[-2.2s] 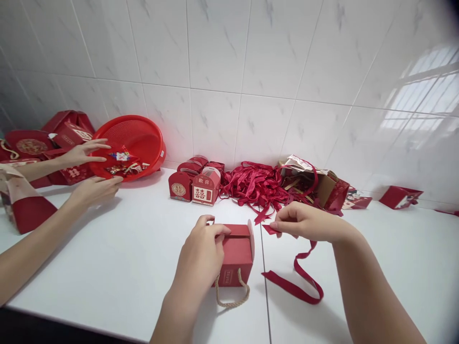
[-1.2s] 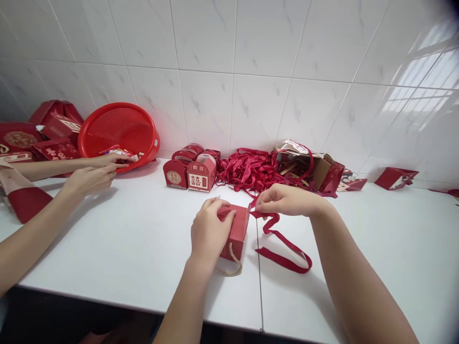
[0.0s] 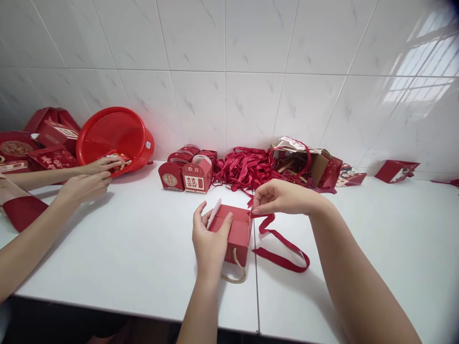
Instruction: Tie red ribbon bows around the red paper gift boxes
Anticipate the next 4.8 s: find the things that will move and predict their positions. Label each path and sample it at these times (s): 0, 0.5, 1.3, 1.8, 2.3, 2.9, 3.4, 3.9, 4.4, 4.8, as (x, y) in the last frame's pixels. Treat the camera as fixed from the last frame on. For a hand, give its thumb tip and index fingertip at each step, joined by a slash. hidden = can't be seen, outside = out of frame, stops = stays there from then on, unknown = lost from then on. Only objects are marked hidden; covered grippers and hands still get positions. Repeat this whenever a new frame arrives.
red gift box with rope handles: (235, 233) (235, 234) (236, 235) (236, 235) (234, 248) (240, 262) (240, 262) (239, 261) (241, 260) (244, 251)
red satin ribbon: (290, 246) (292, 246) (291, 249) (268, 221) (244, 241) (253, 250) (252, 249) (251, 248) (253, 247) (250, 229)
left hand: (228, 212)/(207, 202) (230, 214)/(219, 205) (231, 215)/(219, 205) (229, 217)/(221, 203) (216, 219)/(224, 207) (188, 219)/(216, 228) (216, 224)/(216, 228) (216, 223)/(218, 227) (218, 222)/(217, 233) (219, 228)/(218, 237)
right hand: (254, 214)/(259, 213) (255, 217)/(244, 211) (257, 212)/(255, 215) (323, 218)/(317, 228) (216, 219)/(223, 224) (219, 236)/(233, 239) (218, 233)/(230, 239) (218, 233)/(230, 238) (216, 231)/(226, 235) (228, 205)/(231, 209)

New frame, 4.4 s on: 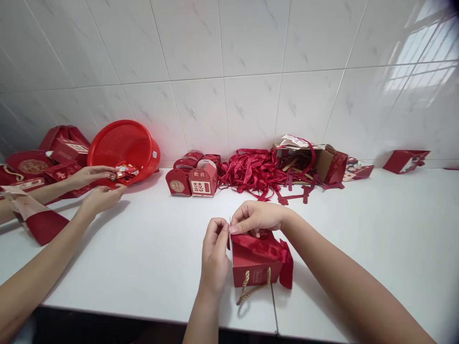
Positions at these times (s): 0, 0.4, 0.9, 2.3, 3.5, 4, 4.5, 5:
red gift box with rope handles: (255, 261) (256, 252) (258, 259) (263, 271) (264, 280) (266, 278) (264, 274) (265, 272)
red satin ribbon: (265, 247) (260, 230) (257, 228) (262, 237) (261, 246) (262, 243) (260, 242) (260, 232)
left hand: (228, 224)/(228, 235) (230, 230)/(229, 240) (213, 222)/(213, 226) (251, 233)/(241, 233) (239, 251)/(238, 256) (237, 255)/(234, 246) (223, 253)/(212, 249) (208, 242)/(204, 237)
right hand: (228, 234)/(238, 237) (238, 207)/(241, 211) (282, 227)/(281, 232) (273, 243)/(288, 254) (294, 260)/(315, 275) (303, 259)/(324, 278) (302, 257)/(324, 277) (321, 254)/(319, 267)

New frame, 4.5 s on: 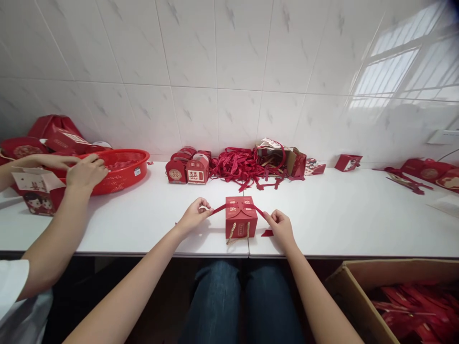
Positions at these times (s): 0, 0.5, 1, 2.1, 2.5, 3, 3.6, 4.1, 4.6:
red satin ribbon: (240, 205) (240, 201) (226, 199) (229, 187) (230, 185) (243, 169) (244, 171) (240, 204) (240, 206)
left hand: (216, 211)/(209, 210) (205, 207)/(202, 205) (218, 213)/(218, 210) (226, 132)/(227, 136) (229, 130)/(233, 144) (250, 163)/(246, 172) (234, 166)/(223, 179) (199, 215)/(192, 219) (243, 209)/(239, 198)
right hand: (265, 213)/(277, 223) (275, 209)/(274, 218) (267, 204)/(255, 210) (261, 143)/(258, 146) (261, 133)/(258, 140) (251, 153)/(246, 161) (262, 170)/(252, 165) (287, 210)/(286, 210) (247, 204)/(247, 193)

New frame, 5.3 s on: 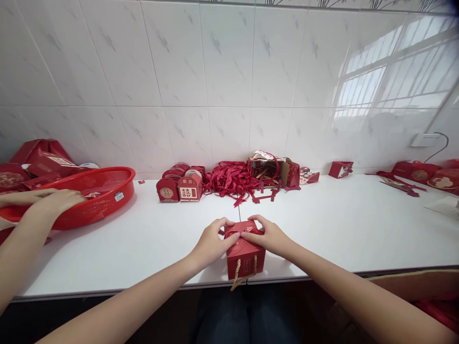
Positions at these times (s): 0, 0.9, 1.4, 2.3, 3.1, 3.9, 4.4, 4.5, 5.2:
red gift box with rope handles: (245, 251) (245, 252) (248, 258) (248, 253) (248, 250) (248, 255) (363, 193) stops
red satin ribbon: (241, 234) (242, 234) (246, 228) (249, 230) (248, 228) (235, 237) (361, 182) stops
left hand: (239, 233)/(236, 228) (227, 244)/(220, 248) (240, 229)/(250, 229) (245, 233)/(252, 236) (241, 220)/(236, 235) (214, 212)/(216, 211) (212, 232)/(210, 226) (212, 231)/(210, 228) (236, 211)/(240, 201)
right hand: (241, 234)/(246, 222) (264, 227)/(268, 240) (244, 229)/(247, 237) (255, 240)/(256, 240) (259, 228)/(262, 231) (250, 264)/(237, 235) (301, 228)/(295, 213) (294, 235)/(286, 223) (243, 206)/(238, 195)

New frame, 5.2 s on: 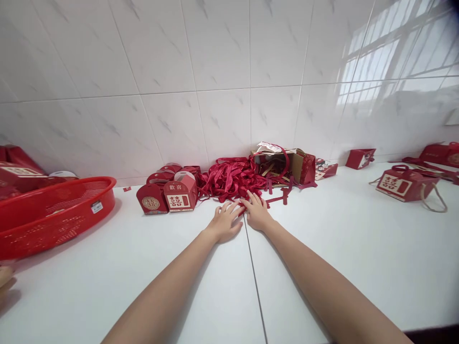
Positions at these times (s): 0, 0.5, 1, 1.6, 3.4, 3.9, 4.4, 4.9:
red satin ribbon: (241, 206) (236, 203) (228, 205) (228, 243) outside outside hidden outside
left hand: (242, 223)/(245, 208) (238, 216)/(239, 208) (229, 221)/(231, 215) (211, 328)/(219, 289) unknown
right hand: (250, 213)/(242, 199) (250, 212)/(240, 201) (242, 213)/(245, 200) (253, 227)/(253, 209) outside outside unknown

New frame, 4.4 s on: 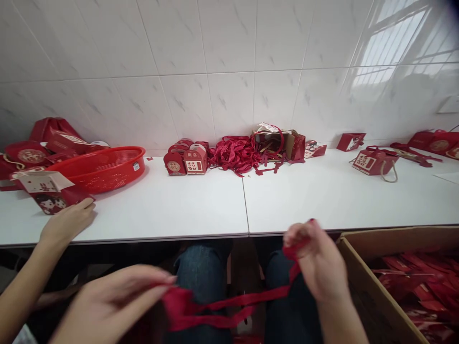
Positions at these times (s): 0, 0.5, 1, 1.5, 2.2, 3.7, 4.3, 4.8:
red satin ribbon: (240, 302) (252, 233) (245, 242) (242, 257) (248, 253) (233, 258) (231, 267) (232, 269)
left hand: (186, 281)/(180, 267) (244, 237)/(243, 233) (245, 235)/(248, 244) (244, 249)/(247, 257) (258, 273)/(260, 281) (234, 251)/(223, 246) (235, 253)/(232, 253) (236, 252)/(234, 254)
right hand: (310, 225)/(301, 238) (251, 237)/(251, 245) (247, 242)/(242, 249) (247, 263)/(244, 276) (258, 246)/(240, 250) (237, 249)/(235, 250) (232, 265)/(231, 255) (233, 265)/(236, 258)

